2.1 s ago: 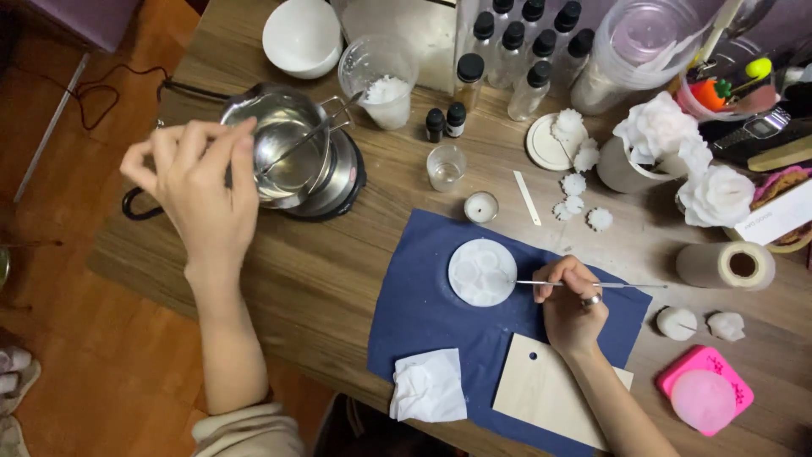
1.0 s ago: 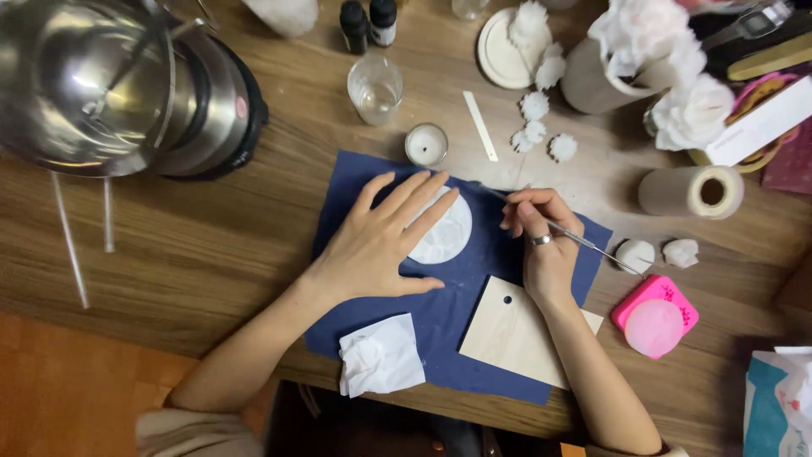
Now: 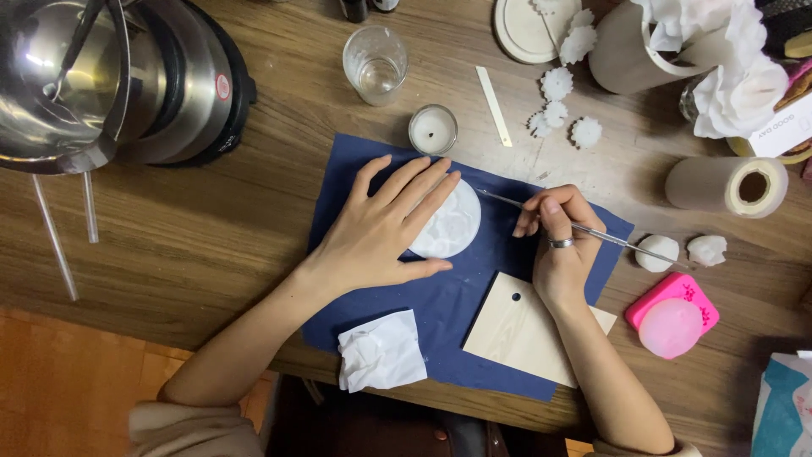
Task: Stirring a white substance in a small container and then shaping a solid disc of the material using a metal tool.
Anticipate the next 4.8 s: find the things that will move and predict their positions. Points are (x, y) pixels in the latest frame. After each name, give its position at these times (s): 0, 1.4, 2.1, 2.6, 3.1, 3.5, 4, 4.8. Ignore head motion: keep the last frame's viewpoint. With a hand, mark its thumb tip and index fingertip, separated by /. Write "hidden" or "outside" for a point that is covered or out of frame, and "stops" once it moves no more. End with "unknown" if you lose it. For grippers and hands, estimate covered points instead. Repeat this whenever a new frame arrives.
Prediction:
left hand: (451, 260)/(460, 178) (445, 230)/(460, 176) (439, 222)/(461, 175) (436, 220)/(461, 174) (436, 228)/(462, 174) (435, 232)/(462, 173) (435, 233)/(462, 173) (434, 222)/(460, 172)

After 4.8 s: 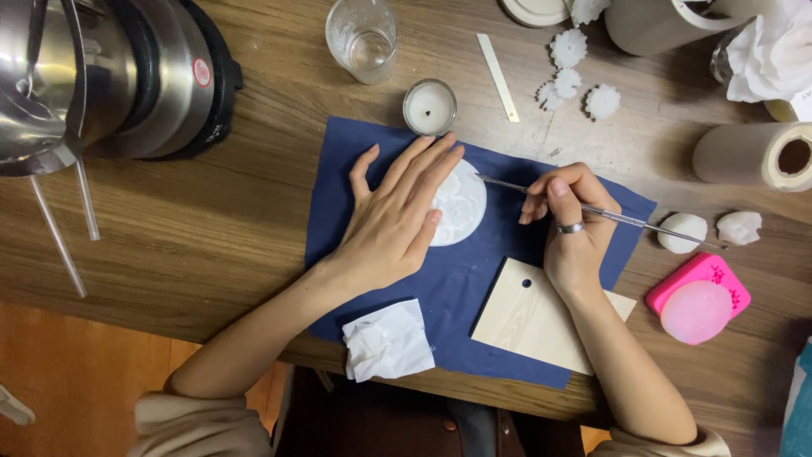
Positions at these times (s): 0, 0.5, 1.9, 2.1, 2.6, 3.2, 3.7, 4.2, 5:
thin metal sculpting tool: (599, 211) (599, 212) (599, 212) (599, 212) (599, 212) (600, 212) (600, 211) (600, 213) (550, 211)
left hand: (436, 208)/(462, 153) (437, 207)/(462, 151) (437, 206)/(461, 150) (436, 205)/(461, 149) (439, 204)/(461, 149) (440, 212)/(463, 152) (436, 215)/(464, 152) (438, 208)/(462, 152) (450, 250)/(460, 155)
right hand: (555, 177)/(535, 191) (556, 177)/(535, 191) (555, 178)/(535, 192) (556, 178)/(535, 191) (556, 177)/(534, 192) (556, 177)/(535, 191) (555, 177)/(535, 191) (554, 178)/(534, 192) (534, 185)/(531, 179)

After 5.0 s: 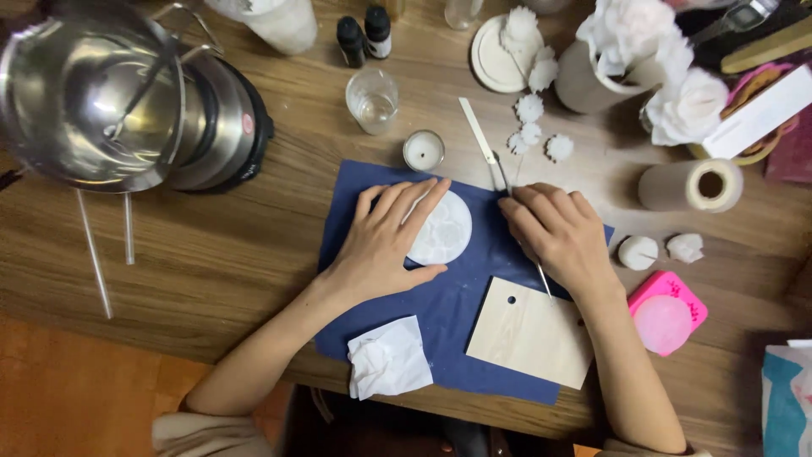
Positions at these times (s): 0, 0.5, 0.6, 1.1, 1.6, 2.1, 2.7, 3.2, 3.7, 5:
round white silicone mold: (439, 227) (436, 244) (437, 251) (459, 247) (462, 231) (459, 236) (456, 247) (456, 252) (456, 255) (456, 265)
thin metal sculpting tool: (524, 228) (508, 242) (506, 247) (497, 204) stops
left hand: (443, 267)/(449, 184) (441, 287)/(451, 192) (446, 297)/(448, 197) (450, 314)/(439, 192) (431, 227)/(451, 207) (424, 221)/(444, 212) (430, 229)/(446, 227) (428, 233)/(439, 235) (434, 235)/(445, 242) (434, 242)/(450, 218)
right hand: (510, 208)/(507, 204) (516, 218)/(500, 218) (515, 226)/(498, 220) (485, 243)/(465, 226) (504, 219)/(475, 227) (510, 221)/(479, 240) (487, 233)/(468, 238) (485, 233)/(470, 239) (484, 233)/(467, 236) (474, 242)/(461, 233)

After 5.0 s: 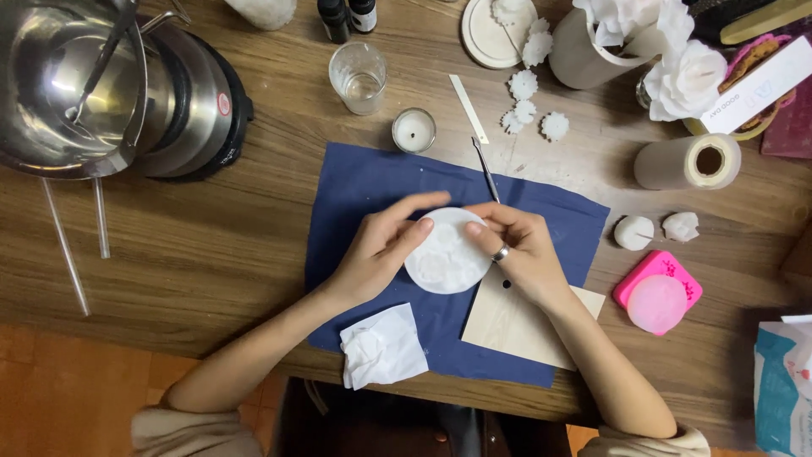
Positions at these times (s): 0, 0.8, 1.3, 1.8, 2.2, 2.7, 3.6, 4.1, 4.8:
round white silicone mold: (448, 250) (447, 251) (447, 248) (444, 252) (443, 242) (445, 250) (435, 239) (443, 237) (448, 239)
left hand: (425, 226)/(441, 201) (428, 222)/(447, 208) (426, 220)/(446, 206) (424, 220)/(442, 217) (407, 206)/(428, 192) (435, 227)/(449, 214) (416, 215)/(416, 213) (425, 215)/(444, 205) (423, 217)/(443, 207)
right hand: (466, 225)/(453, 216) (472, 221)/(457, 218) (471, 218)/(455, 219) (473, 220)/(456, 224) (481, 215)/(460, 212) (469, 222)/(455, 220) (466, 228)/(449, 221) stops

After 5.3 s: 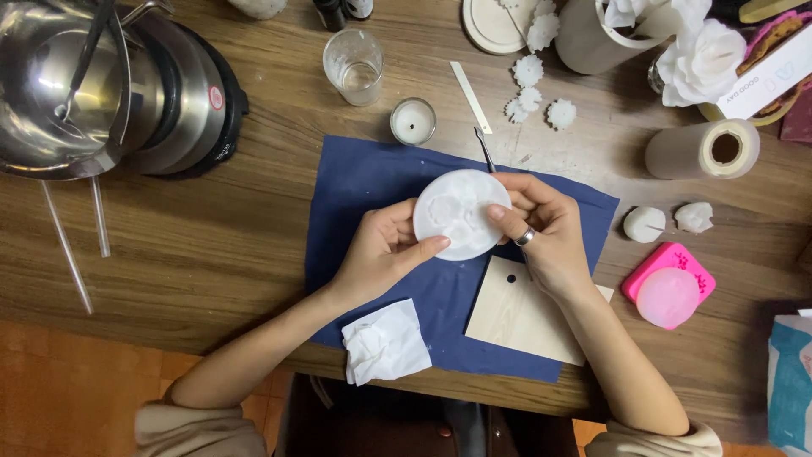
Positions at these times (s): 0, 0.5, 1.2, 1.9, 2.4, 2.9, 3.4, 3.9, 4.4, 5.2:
round white silicone mold: (462, 215) (458, 214) (422, 205) (444, 221) (444, 223) (444, 223) (444, 224) (450, 226) (450, 227) (455, 230)
left hand: (449, 235)/(453, 218) (436, 225)/(443, 222) (418, 216)/(415, 192) (426, 222)/(437, 201) (433, 222)/(438, 216) (433, 221)/(437, 219) (436, 221)/(436, 227) (440, 224)/(439, 234) (439, 226)/(441, 228) (419, 222)/(433, 221)
right hand: (489, 209)/(488, 182) (506, 201)/(490, 180) (483, 220)/(462, 197) (471, 227)/(472, 228) (467, 224)/(469, 226) (464, 228)/(467, 226) (463, 228)/(466, 227) (460, 230)/(466, 227) (462, 231)/(468, 230) (479, 218)/(478, 229)

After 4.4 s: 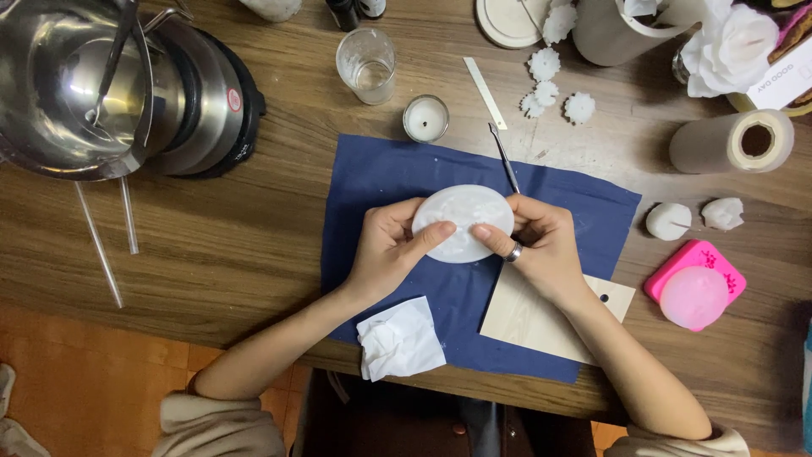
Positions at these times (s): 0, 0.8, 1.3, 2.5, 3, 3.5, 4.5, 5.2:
round white silicone mold: (463, 223) (468, 227) (474, 228) (479, 209) (470, 198) (470, 203) (458, 214) (466, 216)
left hand: (452, 222)/(454, 224) (432, 219)/(446, 218) (432, 218)/(449, 214) (441, 218)/(453, 206) (445, 220)/(442, 183) (458, 236)/(440, 176) (456, 237)/(435, 173) (442, 226)/(442, 175)
right hand: (475, 228)/(481, 227) (493, 214)/(492, 226) (500, 208)/(498, 222) (532, 190)/(506, 189) (486, 226)/(497, 170) (474, 235)/(497, 168) (487, 231)/(486, 193) (490, 226)/(487, 196)

